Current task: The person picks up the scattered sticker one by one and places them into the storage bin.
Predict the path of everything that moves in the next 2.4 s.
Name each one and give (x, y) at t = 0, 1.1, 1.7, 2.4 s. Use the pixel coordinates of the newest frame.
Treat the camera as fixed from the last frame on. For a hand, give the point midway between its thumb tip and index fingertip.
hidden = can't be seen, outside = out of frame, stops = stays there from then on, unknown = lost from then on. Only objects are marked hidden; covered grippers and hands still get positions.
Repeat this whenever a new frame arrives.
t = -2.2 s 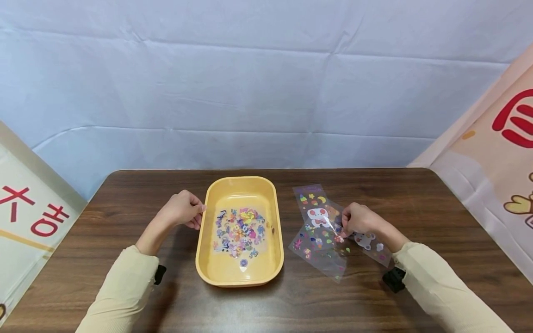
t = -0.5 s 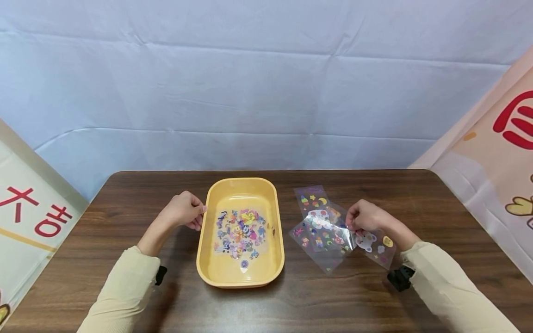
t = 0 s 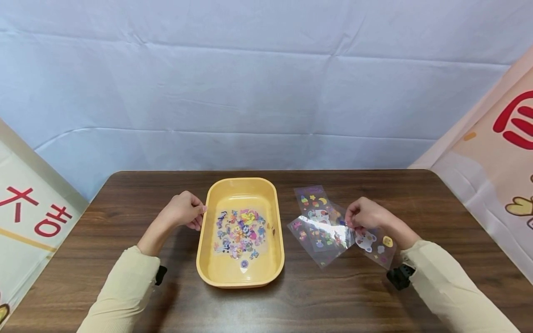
clear sheet of small colorful stickers: (321, 233) (321, 221) (321, 212) hidden
right hand: (356, 224) (355, 214) (355, 209) unknown

